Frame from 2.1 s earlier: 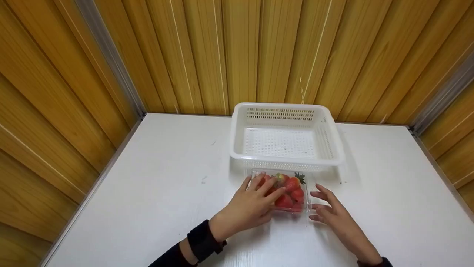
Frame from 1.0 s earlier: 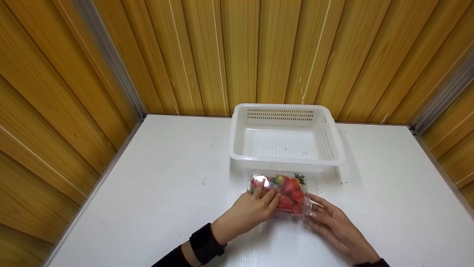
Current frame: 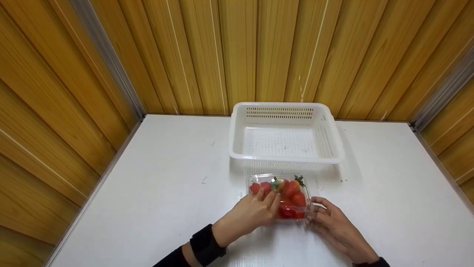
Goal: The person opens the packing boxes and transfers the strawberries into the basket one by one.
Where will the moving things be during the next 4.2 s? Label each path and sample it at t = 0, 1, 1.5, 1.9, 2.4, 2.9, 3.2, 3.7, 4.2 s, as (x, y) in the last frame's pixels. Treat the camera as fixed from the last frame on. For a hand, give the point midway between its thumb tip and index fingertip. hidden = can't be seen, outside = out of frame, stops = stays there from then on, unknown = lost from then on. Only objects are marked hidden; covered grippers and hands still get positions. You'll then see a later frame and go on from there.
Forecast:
clear plastic clamshell box: (280, 197) (275, 213) (275, 209) (283, 203) (287, 198) stops
red strawberry with yellow shoulder: (298, 200) (298, 200) (298, 200) (298, 200) (298, 200) (298, 200) (298, 200) (304, 187) (307, 189)
left hand: (279, 201) (266, 183) (236, 191) (232, 205) (231, 203) (231, 145) (237, 139) (240, 144) (240, 145)
right hand: (312, 209) (321, 200) (320, 180) (316, 174) (321, 174) (314, 174) (310, 179) (311, 190) (310, 195)

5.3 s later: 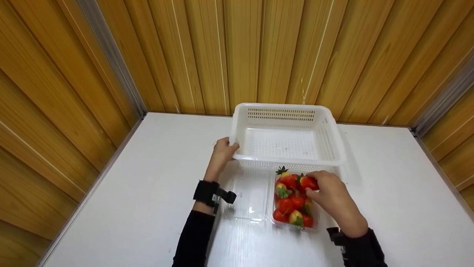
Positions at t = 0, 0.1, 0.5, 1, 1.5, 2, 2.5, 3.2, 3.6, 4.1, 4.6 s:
red strawberry with yellow shoulder: (308, 182) (308, 181) (307, 168) (312, 152) (314, 150) (311, 150) (306, 151) stops
right hand: (311, 187) (311, 185) (310, 172) (314, 156) (317, 152) (315, 152) (315, 151) (303, 165) (291, 179) (288, 184) (289, 189)

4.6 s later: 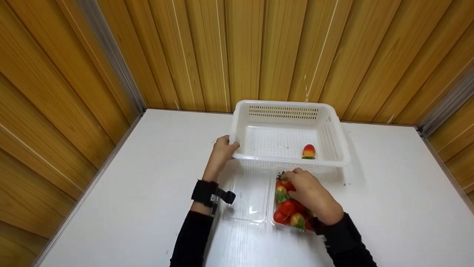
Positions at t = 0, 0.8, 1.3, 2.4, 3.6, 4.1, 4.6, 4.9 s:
strawberry with dark spiky leaves: (287, 183) (289, 183) (290, 181) (316, 164) (330, 146) stops
right hand: (290, 190) (291, 190) (292, 186) (315, 169) (330, 149) stops

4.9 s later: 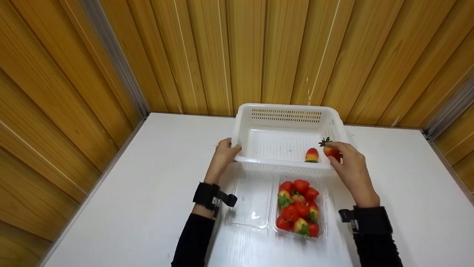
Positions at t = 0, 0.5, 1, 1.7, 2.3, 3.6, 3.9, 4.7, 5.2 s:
strawberry with dark spiky leaves: (332, 151) (301, 147) stops
round red strawberry: (290, 213) (290, 213) (290, 213) (290, 213) (287, 212) (294, 194) (301, 185) (336, 160) (343, 157)
right hand: (332, 154) (331, 154) (315, 174) (290, 223) (289, 220) (294, 199) (303, 191) (339, 164) (344, 160)

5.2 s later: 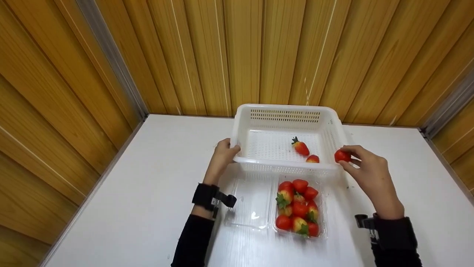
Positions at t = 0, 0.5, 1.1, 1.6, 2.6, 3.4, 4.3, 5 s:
round red strawberry: (342, 156) (340, 156) (339, 157) (338, 157) (320, 154) stops
right hand: (344, 159) (343, 160) (340, 159) (340, 159) (330, 164) (290, 196) (290, 206) (291, 209)

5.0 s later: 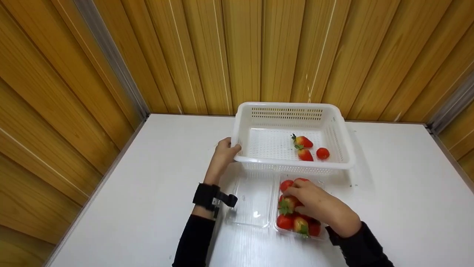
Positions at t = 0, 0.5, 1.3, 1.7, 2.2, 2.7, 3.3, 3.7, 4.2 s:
strawberry with broad green leaves: (289, 203) (290, 205) (289, 202) (292, 196) (300, 176) (316, 160) (332, 153) (336, 152) (327, 157)
right hand: (293, 208) (294, 211) (294, 208) (296, 202) (305, 181) (320, 166) (337, 157) stops

